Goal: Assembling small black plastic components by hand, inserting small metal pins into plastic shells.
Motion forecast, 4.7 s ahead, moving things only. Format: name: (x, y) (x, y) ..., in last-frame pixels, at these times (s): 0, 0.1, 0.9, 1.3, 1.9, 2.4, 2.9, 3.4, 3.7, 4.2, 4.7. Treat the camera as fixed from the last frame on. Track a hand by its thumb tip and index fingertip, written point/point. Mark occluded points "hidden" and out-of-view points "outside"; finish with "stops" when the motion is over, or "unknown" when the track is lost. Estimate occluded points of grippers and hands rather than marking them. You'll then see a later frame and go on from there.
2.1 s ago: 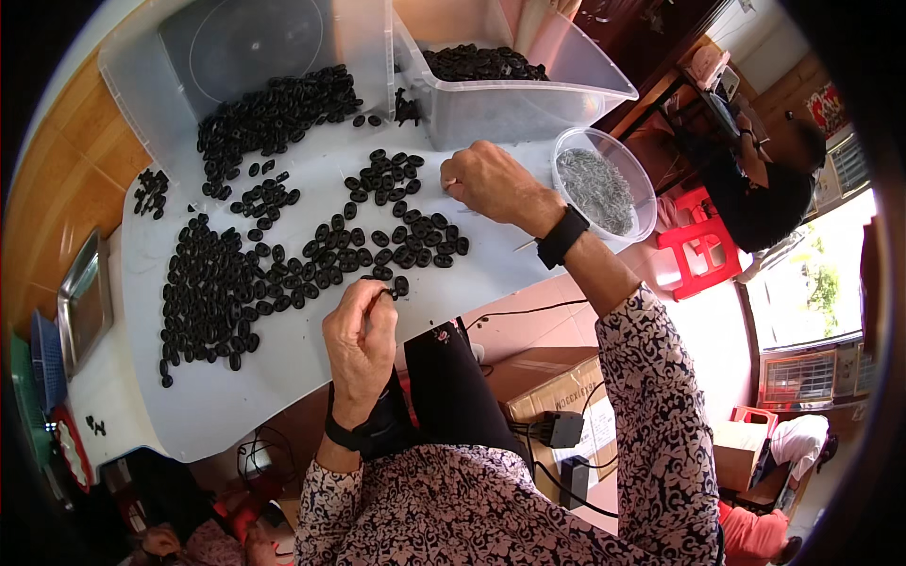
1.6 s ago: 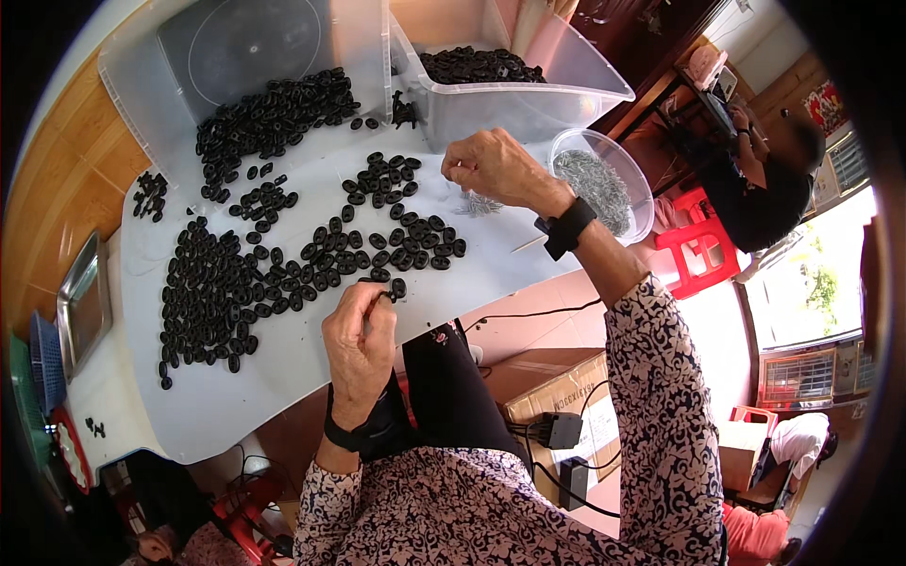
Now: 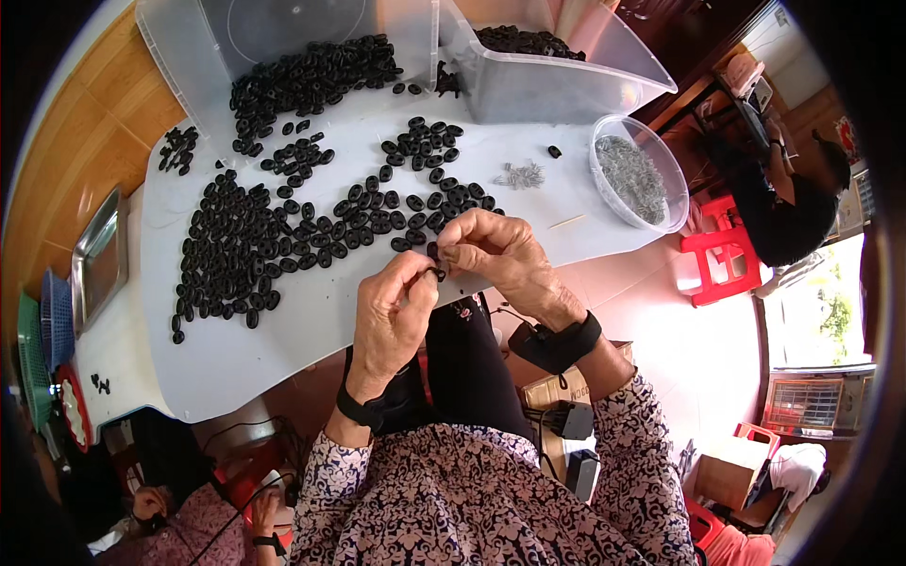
small black plastic insert: (435, 273) (435, 271) (431, 264) (431, 265) (425, 262) (427, 260) (445, 240) (440, 247) stops
black oval plastic shell: (401, 245) (401, 245) (401, 245) (401, 245) (401, 245) (401, 245) (400, 248) (398, 250) (401, 253) (398, 249) (418, 255)
left hand: (429, 277)/(430, 279) (428, 275)/(428, 277) (429, 275)/(424, 274) (430, 276)/(424, 275) (427, 272)/(421, 275) (430, 267)/(429, 271) (386, 257)/(387, 243) (396, 258)/(390, 242) (396, 262)/(392, 254) (395, 265)/(386, 243) (416, 267)/(413, 243)
right hand: (446, 257)/(439, 247) (445, 255)/(437, 236) (440, 255)/(434, 244) (434, 253)/(436, 256) (429, 251)/(431, 258) (432, 251)/(432, 259) (447, 232)/(443, 235) (442, 244)/(432, 233) stops

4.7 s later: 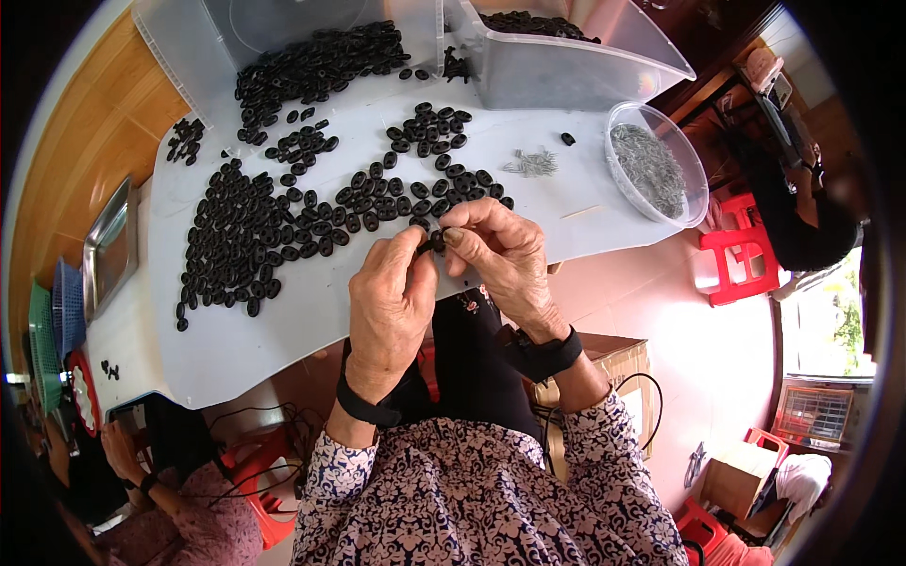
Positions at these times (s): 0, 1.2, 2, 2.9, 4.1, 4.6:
small black plastic insert: (442, 239) (432, 255) hidden hidden hidden hidden
black oval plastic shell: (425, 245) (423, 237) (433, 239) (435, 257) (442, 250) hidden
left hand: (422, 257)/(420, 233) (412, 240)/(420, 244) (420, 238)/(422, 245) (421, 243)/(419, 256) (424, 238)/(425, 253) (389, 248)/(400, 274)
right hand: (450, 237)/(442, 226) (444, 255)/(444, 238) (449, 251)/(439, 224) (427, 279)/(432, 243) (434, 264)/(440, 244) (457, 41)/(456, 16)

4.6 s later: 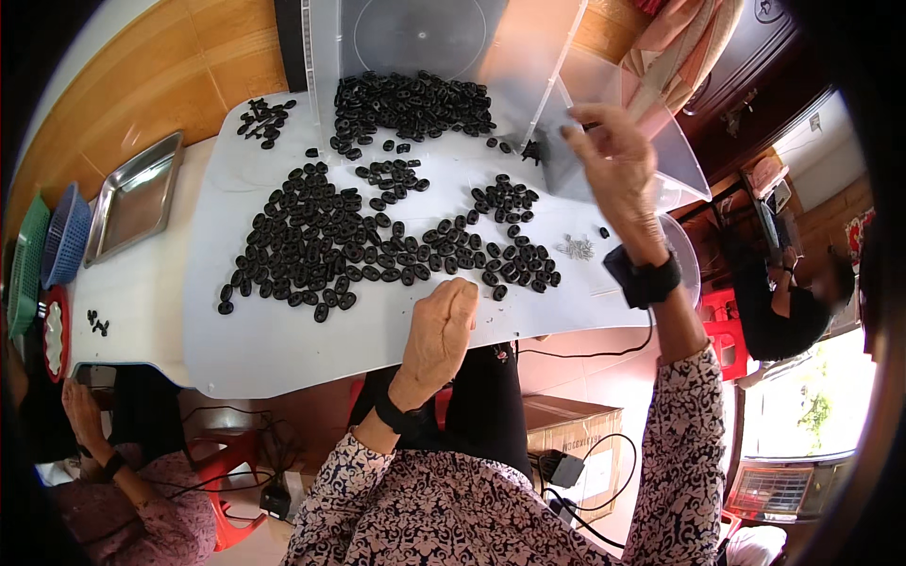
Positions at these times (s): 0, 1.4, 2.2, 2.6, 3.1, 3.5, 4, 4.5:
small black plastic insert: hidden (411, 182) (423, 199) (462, 262) (479, 292) (480, 306) (480, 296) (477, 314)
left hand: (462, 291)/(458, 314) (490, 308)/(477, 323) (485, 308)/(477, 316) (454, 282)/(458, 284) (478, 301)/(478, 293) (471, 298)/(481, 296) (479, 303)/(480, 292) (472, 314)/(478, 316)
right hand: (554, 139)/(559, 118) (421, 182)/(420, 178) (433, 198)/(429, 190) (467, 261)/(459, 248) (488, 295)/(482, 289) (488, 308)/(483, 297) (488, 305)/(489, 301) (561, 269)/(560, 267)

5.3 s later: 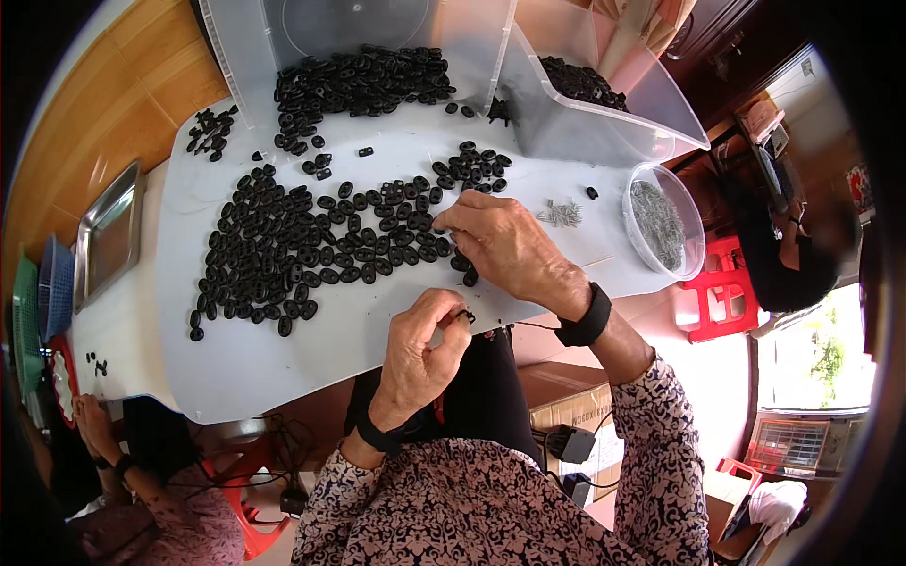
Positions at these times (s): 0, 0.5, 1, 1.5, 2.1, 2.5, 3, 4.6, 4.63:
small black plastic insert: (466, 316) (463, 314) (452, 304) (446, 303) (448, 303) stops
left hand: (459, 324)/(457, 314) (460, 322)/(457, 313) (448, 308)/(451, 306) (438, 306)/(441, 302) (442, 308)/(445, 306) stops
right hand: (463, 237)/(447, 229) (455, 213)/(441, 206) (503, 253)/(490, 242) (546, 246)/(542, 237) (539, 209)/(538, 208) (536, 201)/(541, 204) (540, 198)/(540, 203) stops

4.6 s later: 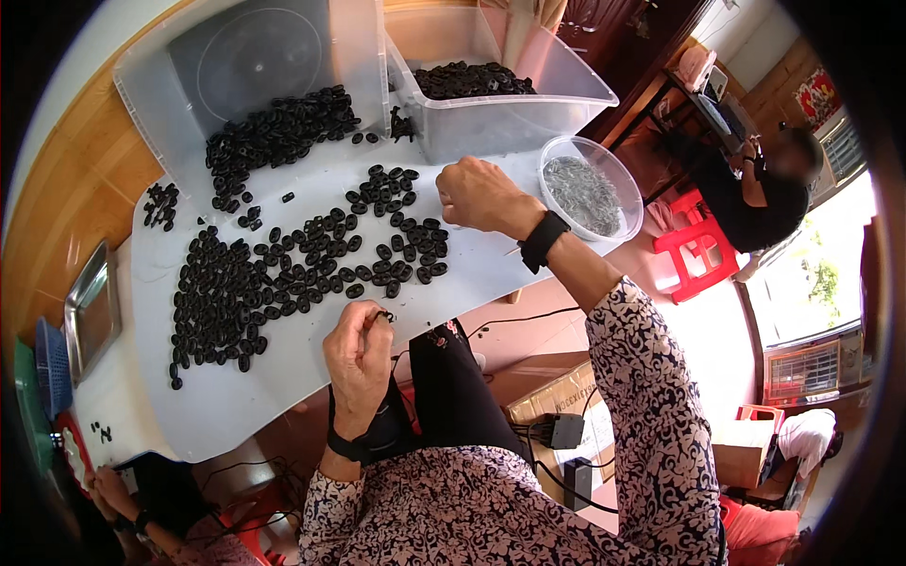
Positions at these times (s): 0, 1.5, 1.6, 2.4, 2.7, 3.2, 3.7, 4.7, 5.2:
small black plastic insert: (386, 316) (385, 311) (386, 310) (384, 306) (379, 310) (393, 298) (393, 302) (389, 313) (389, 312)
black oval plastic shell: (354, 291) (354, 291) (354, 291) (354, 291) (354, 291) (354, 291) (359, 297) (372, 299) (377, 297)
left hand: (381, 321)/(382, 317) (385, 319)/(385, 311) (384, 319)/(385, 311) (379, 313)/(382, 309) (378, 313)/(381, 310) (350, 305)/(343, 283) (359, 308)/(353, 297) (361, 294)/(365, 282) (370, 288)/(373, 282)
right hand: (456, 205)/(455, 199) (391, 300)/(391, 305) (391, 300)/(391, 305) (389, 289)/(384, 293) (386, 307)/(385, 305) (395, 297)/(394, 293) (394, 302)/(382, 291) (393, 307)/(389, 300) (392, 306)/(391, 297)

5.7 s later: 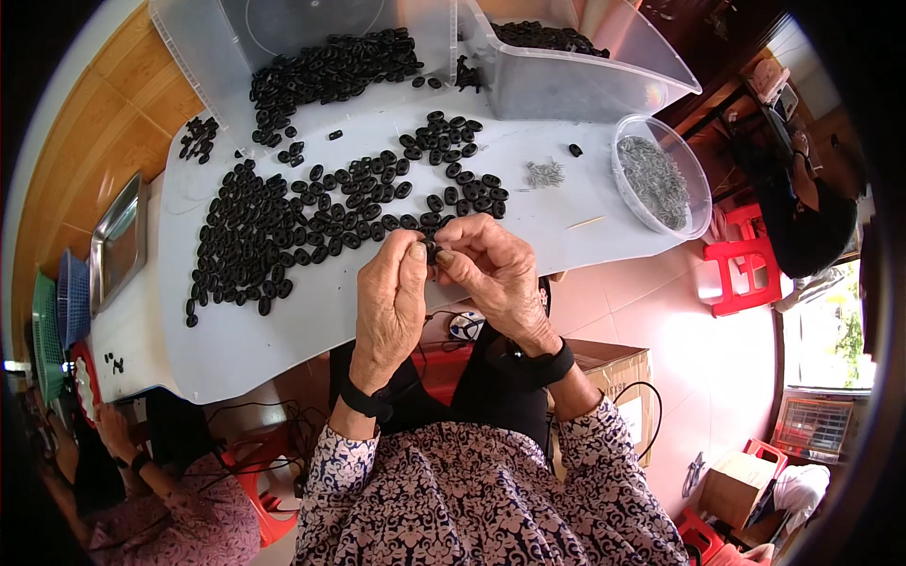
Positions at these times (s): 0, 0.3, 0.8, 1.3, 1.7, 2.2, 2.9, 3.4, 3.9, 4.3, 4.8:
black oval plastic shell: (430, 250) (430, 250) (432, 256) (438, 267) (441, 269) (443, 261) hidden hidden hidden hidden hidden
left hand: (422, 244)/(425, 255) (419, 238)/(420, 257) (417, 241)/(416, 261) (425, 251)/(423, 262) (428, 252)/(428, 261) (424, 250)/(422, 263) (426, 256)/(422, 276) (427, 251)/(422, 275) (415, 256)/(410, 278) (425, 263)/(420, 281) (430, 265)/(420, 279)
right hand: (445, 256)/(442, 239) (442, 260)/(439, 236) (427, 275)/(429, 239) (424, 287)/(436, 257) (427, 287)/(443, 263) (444, 268)/(444, 259) (501, 142)/(499, 142) (494, 142)/(495, 134) (402, 161)/(399, 157) (389, 162)/(384, 154) (378, 162)/(370, 156)

